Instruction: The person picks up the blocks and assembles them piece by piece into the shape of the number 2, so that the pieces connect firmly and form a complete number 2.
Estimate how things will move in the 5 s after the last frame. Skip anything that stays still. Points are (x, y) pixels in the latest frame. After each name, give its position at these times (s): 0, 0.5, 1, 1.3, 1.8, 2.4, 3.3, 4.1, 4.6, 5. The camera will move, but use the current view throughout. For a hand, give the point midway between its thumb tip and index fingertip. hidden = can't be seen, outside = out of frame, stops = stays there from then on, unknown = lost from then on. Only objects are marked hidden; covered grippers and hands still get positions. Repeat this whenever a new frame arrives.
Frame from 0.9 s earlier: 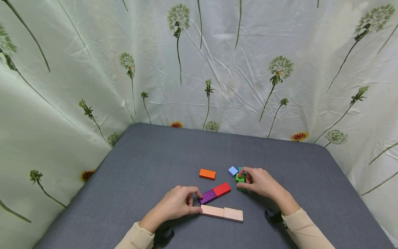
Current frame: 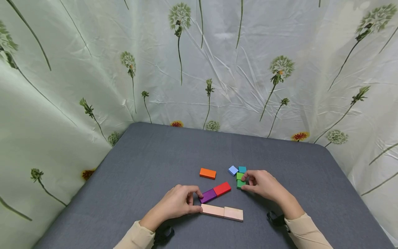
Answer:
dark green square block: (241, 185) (238, 179) (236, 177) (235, 175) (233, 178) (232, 179) stops
right hand: (241, 187) (238, 182) (236, 178) (235, 177) (233, 181) (231, 182) stops

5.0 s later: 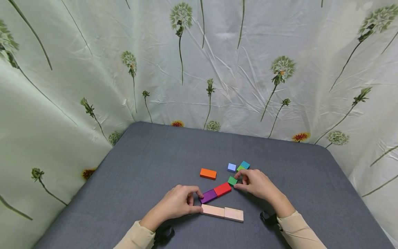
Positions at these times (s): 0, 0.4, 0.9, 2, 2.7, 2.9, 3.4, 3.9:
right hand: (234, 185) (234, 183) (235, 178) (231, 169) (236, 170) (236, 170) (234, 172) (233, 174)

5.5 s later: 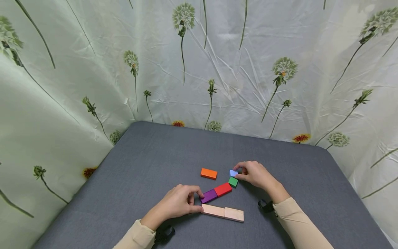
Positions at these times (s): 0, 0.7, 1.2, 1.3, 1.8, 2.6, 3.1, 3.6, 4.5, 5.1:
lime green square block: hidden (242, 170) (245, 172) (246, 172) (245, 171) (241, 165) (239, 161) (238, 162) (233, 164) (231, 165)
teal square block: (245, 165) (245, 165) (245, 165) (245, 165) (245, 165) (242, 159) (240, 155) stops
right hand: (234, 175) (236, 175) (243, 175) (244, 175) (246, 174) (243, 168) (240, 164) (238, 164) (233, 164) (231, 165)

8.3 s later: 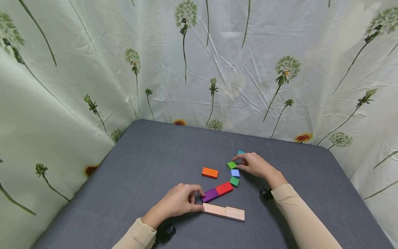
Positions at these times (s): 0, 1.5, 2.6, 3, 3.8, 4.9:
orange rectangular block: (210, 173) (210, 173) (212, 165) (214, 161) (218, 159) (219, 159)
right hand: (234, 166) (217, 172) (215, 168) (217, 164) (221, 162) (223, 162)

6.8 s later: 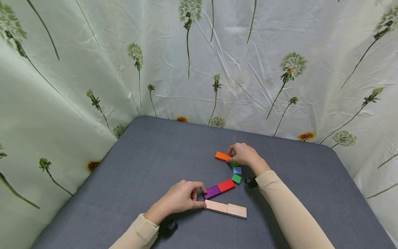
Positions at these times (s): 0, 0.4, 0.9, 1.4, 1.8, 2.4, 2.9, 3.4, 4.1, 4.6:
teal square block: hidden hidden (241, 150) (243, 152) (243, 151) (238, 150) (233, 148) (228, 147) (225, 148) (218, 148)
right hand: (226, 160) (227, 160) (233, 155) (241, 153) (244, 153) (238, 151) (233, 149) (228, 148) (224, 150) (217, 150)

